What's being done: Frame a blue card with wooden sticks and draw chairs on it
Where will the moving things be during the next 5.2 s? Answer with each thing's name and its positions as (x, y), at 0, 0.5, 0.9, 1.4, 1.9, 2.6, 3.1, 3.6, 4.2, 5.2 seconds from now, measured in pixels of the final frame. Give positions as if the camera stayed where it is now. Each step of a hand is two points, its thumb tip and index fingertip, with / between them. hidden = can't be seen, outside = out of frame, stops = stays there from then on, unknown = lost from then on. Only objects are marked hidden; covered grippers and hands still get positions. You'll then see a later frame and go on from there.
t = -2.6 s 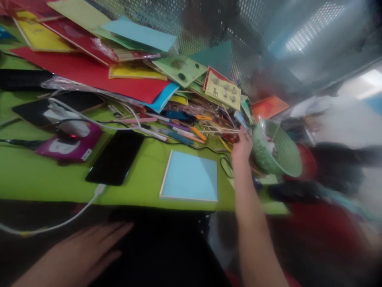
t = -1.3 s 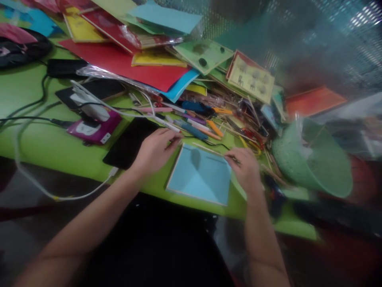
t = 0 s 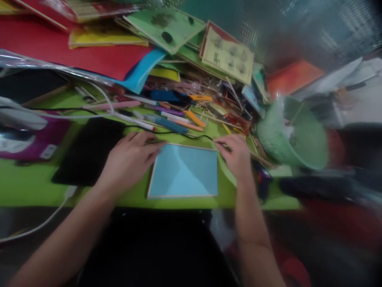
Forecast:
thin wooden stick: (190, 146) (191, 146) (192, 146) (207, 148) (168, 141) (137, 135) (134, 141) (137, 144) stops
orange-handled cutters: (195, 110) (195, 110) (195, 110) (195, 110) (195, 110) (201, 112) (208, 115) (201, 121) (200, 122) (200, 124)
left hand: (158, 149)/(165, 144) (159, 149)/(164, 143) (158, 149)/(163, 142) (197, 150)/(205, 137) (212, 143)/(210, 150) (191, 112)/(192, 122) (185, 106)/(189, 115) (187, 111)/(182, 121) (188, 113)/(186, 122) (188, 116)/(183, 126)
right hand: (215, 143)/(211, 142) (220, 150)/(218, 152) (219, 150)/(218, 152) (227, 146)/(227, 150) (220, 143)/(220, 147) (187, 116)/(194, 97) (198, 121)/(198, 107) (193, 129)/(190, 116) (191, 129)/(188, 116) (192, 129)/(187, 120)

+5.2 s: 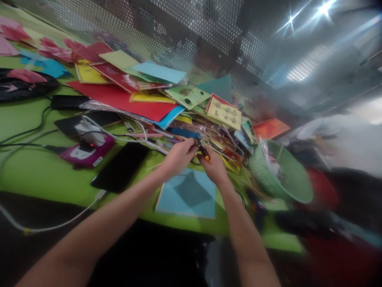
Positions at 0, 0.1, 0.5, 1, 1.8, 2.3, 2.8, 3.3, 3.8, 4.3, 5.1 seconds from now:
thin wooden stick: (158, 165) (158, 166) (159, 166) (188, 139) (172, 161) (193, 165) (193, 170) (193, 171) (194, 170) (195, 165) (195, 155)
orange-handled cutters: (204, 154) (204, 154) (204, 153) (206, 139) (208, 145) stops
left hand: (196, 147)/(192, 153) (196, 147)/(192, 153) (198, 146)/(193, 153) (187, 141)/(190, 139) (200, 167)/(213, 156) (176, 153)/(178, 153) (171, 160)/(173, 162) (170, 164)/(170, 165) (170, 164)/(170, 165) (174, 159)/(172, 161) (185, 145)/(178, 143)
right hand: (198, 156)/(195, 150) (198, 155)/(195, 150) (198, 154)/(195, 149) (202, 141)/(207, 131) (206, 167)/(203, 169) (214, 172)/(212, 175) (212, 174)/(210, 176) (216, 171)/(212, 171) (216, 173)/(212, 175) (216, 170)/(214, 171) (258, 211)/(265, 209)

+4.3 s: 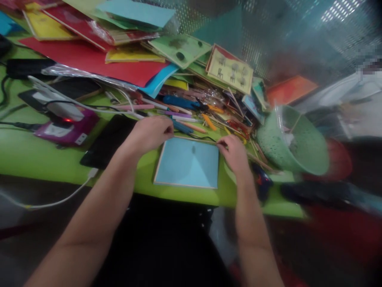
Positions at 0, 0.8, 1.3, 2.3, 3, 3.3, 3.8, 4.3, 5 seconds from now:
thin wooden stick: (195, 140) (193, 127) (188, 134) stops
blue hot glue gun: (262, 180) (265, 177) (266, 174) (203, 147) (187, 145) (185, 145) (184, 144) (184, 144) (187, 145)
left hand: (169, 134)/(169, 136) (179, 115)/(173, 115) (171, 146)/(173, 144) (169, 173)/(175, 163) stops
right hand: (219, 144)/(216, 145) (263, 183)/(270, 182) (266, 184)/(279, 181) (205, 155)/(204, 159) (188, 153)/(193, 159) (187, 153)/(194, 161) (185, 152)/(195, 161) (187, 153)/(195, 161) (190, 154)/(195, 160)

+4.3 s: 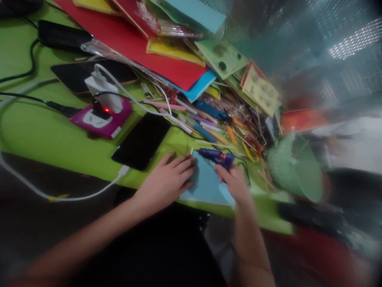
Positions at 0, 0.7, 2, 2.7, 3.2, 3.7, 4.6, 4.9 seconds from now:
blue hot glue gun: (218, 157) (220, 159) (225, 161) (223, 160) (228, 162) (222, 161) (224, 161) (231, 163)
right hand: (214, 164)/(218, 172) (217, 166)/(218, 171) (222, 168)/(222, 174) (219, 167)/(219, 172) (223, 169)/(221, 174) (219, 167)/(218, 172) (222, 168)/(223, 176) (227, 170)/(227, 177)

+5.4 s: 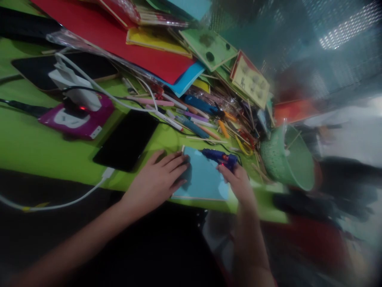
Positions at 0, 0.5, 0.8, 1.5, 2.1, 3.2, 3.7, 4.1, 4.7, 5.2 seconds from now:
blue hot glue gun: (222, 158) (217, 157) (224, 158) (225, 159) (228, 160) (225, 160) (224, 160) (224, 160) (235, 164) (228, 162)
right hand: (218, 165)/(216, 167) (214, 163)/(214, 168) (219, 166)/(221, 172) (221, 167)/(222, 173) (224, 168)/(227, 176) (220, 166)/(223, 174) (220, 166)/(221, 172) (222, 167)/(224, 175) (231, 170)/(226, 172) (223, 168)/(226, 176)

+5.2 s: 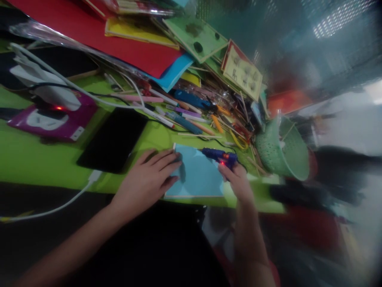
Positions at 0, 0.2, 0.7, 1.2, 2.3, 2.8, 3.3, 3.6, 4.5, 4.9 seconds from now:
blue hot glue gun: (222, 157) (221, 157) (246, 144) (248, 133) (243, 116) (244, 116) (245, 123) (243, 124) (237, 127) (240, 133)
translucent glue stick: hidden hidden hidden hidden (284, 137) (266, 144) (267, 151) (262, 147) (262, 147) (258, 150)
left hand: (177, 176)/(182, 165) (177, 175)/(181, 164) (210, 182)/(214, 160) (253, 159)/(234, 153) (248, 129)/(234, 137) (247, 139)/(229, 143) (251, 153)/(231, 149) (247, 151)/(229, 150) (243, 149)/(229, 151) (247, 154)/(233, 154)
right hand: (218, 163)/(221, 171) (217, 164)/(220, 171) (246, 153)/(227, 149) (266, 155)/(257, 143) (294, 155)/(280, 140) (276, 159)/(262, 145) (274, 161)/(257, 156) (266, 159)/(257, 149) (263, 160)/(268, 143) (260, 156)/(259, 151)

